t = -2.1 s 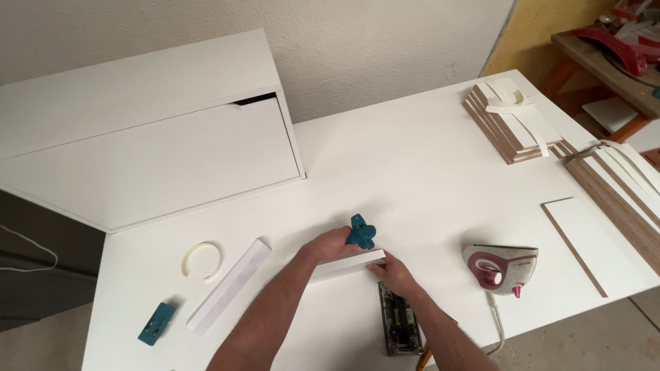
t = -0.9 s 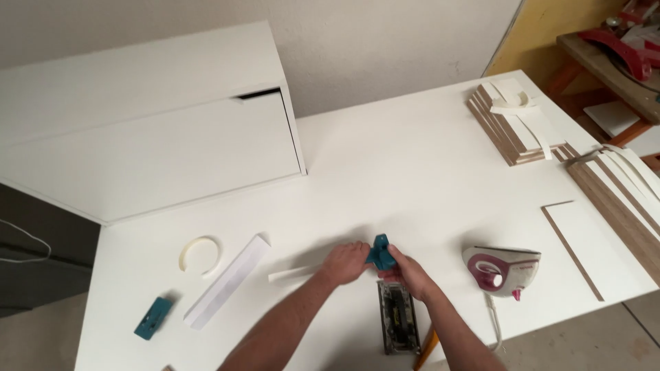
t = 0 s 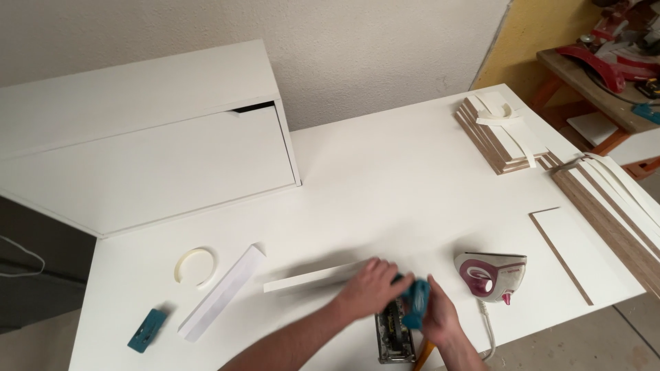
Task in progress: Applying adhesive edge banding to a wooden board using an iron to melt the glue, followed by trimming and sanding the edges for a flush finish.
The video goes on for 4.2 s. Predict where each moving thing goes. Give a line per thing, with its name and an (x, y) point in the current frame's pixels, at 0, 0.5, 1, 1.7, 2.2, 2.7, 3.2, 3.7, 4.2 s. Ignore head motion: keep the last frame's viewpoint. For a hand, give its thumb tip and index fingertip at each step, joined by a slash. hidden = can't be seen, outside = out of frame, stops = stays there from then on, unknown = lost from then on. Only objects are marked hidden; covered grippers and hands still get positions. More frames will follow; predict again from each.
white laminated board: (322, 276) (322, 276) (305, 282) (308, 312) (310, 318) (288, 348) (284, 354) (294, 320) (293, 315)
teal end cutter with handle: (415, 299) (311, 313) (229, 318) (295, 243) (309, 250) (324, 253) (323, 254) (320, 244) outside
left hand: (384, 287)/(410, 275) (319, 331)/(313, 322) (247, 324)/(247, 323) (310, 255)/(301, 257) (318, 263)/(307, 269) (314, 278)/(314, 272) (317, 276)/(310, 268) (322, 260)/(308, 258) outside
right hand: (428, 275)/(410, 281) (391, 346)/(399, 346) (321, 291)/(328, 283) (296, 319)/(318, 299) (295, 318)/(317, 299) (348, 256)/(338, 268) (334, 237)/(325, 259) (350, 253)/(335, 256) (287, 295)/(304, 299)

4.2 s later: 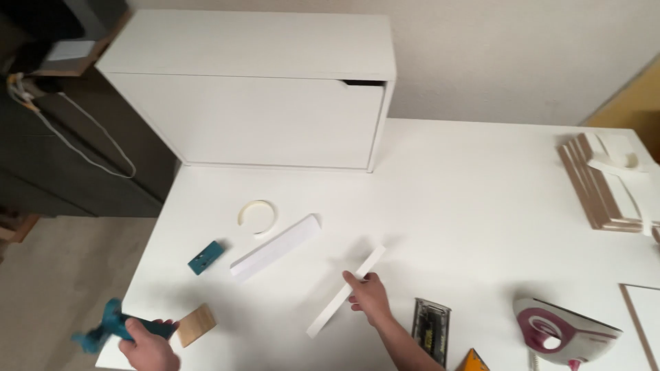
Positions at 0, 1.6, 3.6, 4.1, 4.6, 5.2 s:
white laminated board: (345, 292) outside outside outside outside outside
teal rectangular edge trimmer: (206, 257) hidden (180, 264) outside outside outside
left hand: (126, 321)/(143, 330) outside outside/(401, 362) outside/(401, 363) outside/(400, 364) outside/(398, 368)
right hand: (345, 272)/(357, 280) outside (191, 266)/(189, 262) outside outside outside

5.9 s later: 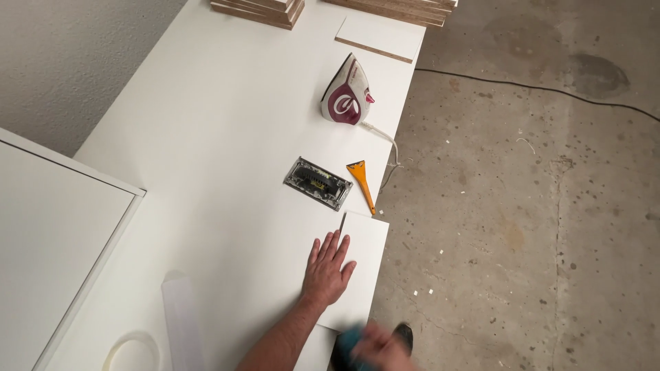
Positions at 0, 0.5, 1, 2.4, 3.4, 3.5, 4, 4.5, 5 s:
white laminated board: (354, 276) (351, 276) (385, 269) (346, 289) (349, 286) (349, 290) (350, 294) (349, 289) (347, 287)
teal rectangular edge trimmer: (351, 344) hidden hidden hidden (363, 347) (365, 338) (424, 203) (369, 164) (352, 149)
left hand: (357, 262)/(348, 236) (354, 261)/(347, 234) (373, 279)/(373, 256) (348, 272)/(342, 246) stops
right hand: (357, 351)/(361, 326) (339, 320)/(341, 314) (398, 295)/(397, 280) unknown

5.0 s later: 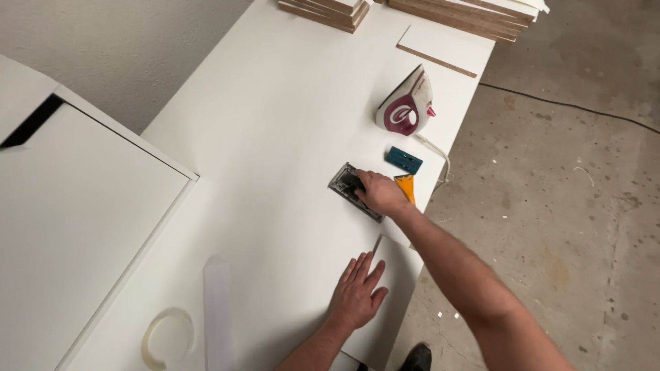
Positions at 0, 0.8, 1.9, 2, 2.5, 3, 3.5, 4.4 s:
black hand sanding block: (357, 191) (411, 322) (415, 282) (417, 272) (418, 277) (413, 284) (412, 309) (339, 208)
left hand: (386, 290)/(383, 265) (376, 283)/(380, 262) stops
right hand: (353, 195)/(358, 172) (420, 320)/(422, 318) (420, 279)/(424, 278) (422, 266)/(425, 271) (421, 274)/(424, 277) (419, 280)/(420, 285) (425, 298)/(425, 294) (368, 188)/(375, 185)

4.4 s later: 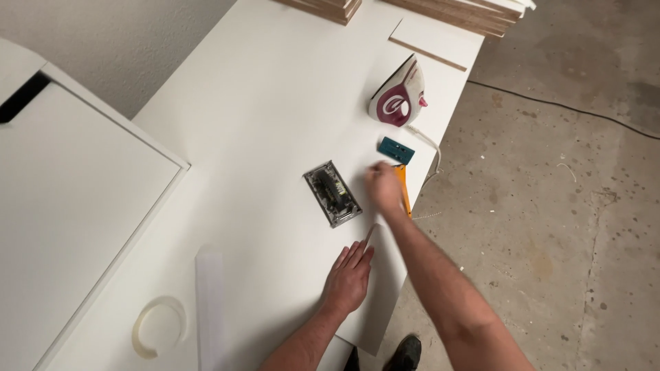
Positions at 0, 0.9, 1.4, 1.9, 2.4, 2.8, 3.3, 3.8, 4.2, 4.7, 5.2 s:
orange scraper: (403, 187) (376, 361) (420, 259) (425, 250) (395, 306) (386, 319) (394, 304) (402, 328) (443, 231) (446, 221) (436, 241)
right hand: (362, 175)/(369, 173) outside/(378, 347) (417, 258)/(426, 245) (422, 256)/(415, 247) (392, 315)/(381, 309) (382, 338)/(374, 328) (387, 337)/(382, 311) (382, 323)/(393, 329) (429, 232)/(427, 240) (426, 223)/(432, 229) (424, 234)/(428, 238)

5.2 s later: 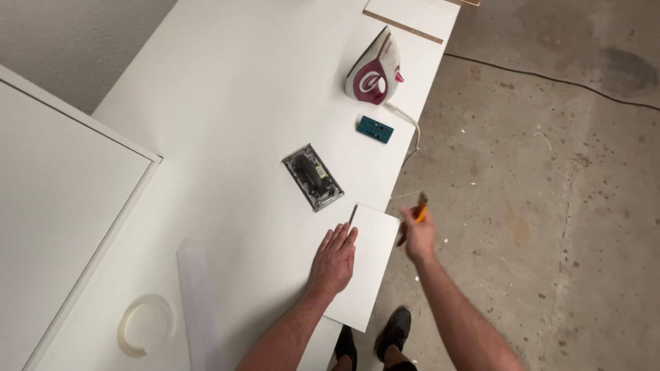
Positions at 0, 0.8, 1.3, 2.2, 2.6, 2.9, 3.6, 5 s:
white laminated board: (361, 268) (362, 266) (361, 268) (382, 276) (359, 269) (361, 276) (360, 267) (360, 263)
black hand sanding block: (312, 177) (312, 177) (312, 177) (312, 177) (312, 177) (312, 177) (376, 319) (372, 312)
orange scraper: (418, 213) (406, 186) (378, 158) stops
left hand: (354, 246)/(356, 227) (355, 244)/(357, 226) (354, 245)/(357, 227) (359, 270)/(369, 259) (364, 255)/(355, 228) (360, 256)/(352, 231) (355, 251)/(358, 230) (353, 249)/(357, 229)
right hand: (405, 208)/(410, 212) (404, 196)/(407, 188) (404, 200)/(401, 203) (404, 260)/(392, 262) (381, 254)/(375, 256) (331, 191)/(339, 180) (387, 319)/(385, 317) (382, 294)/(385, 295)

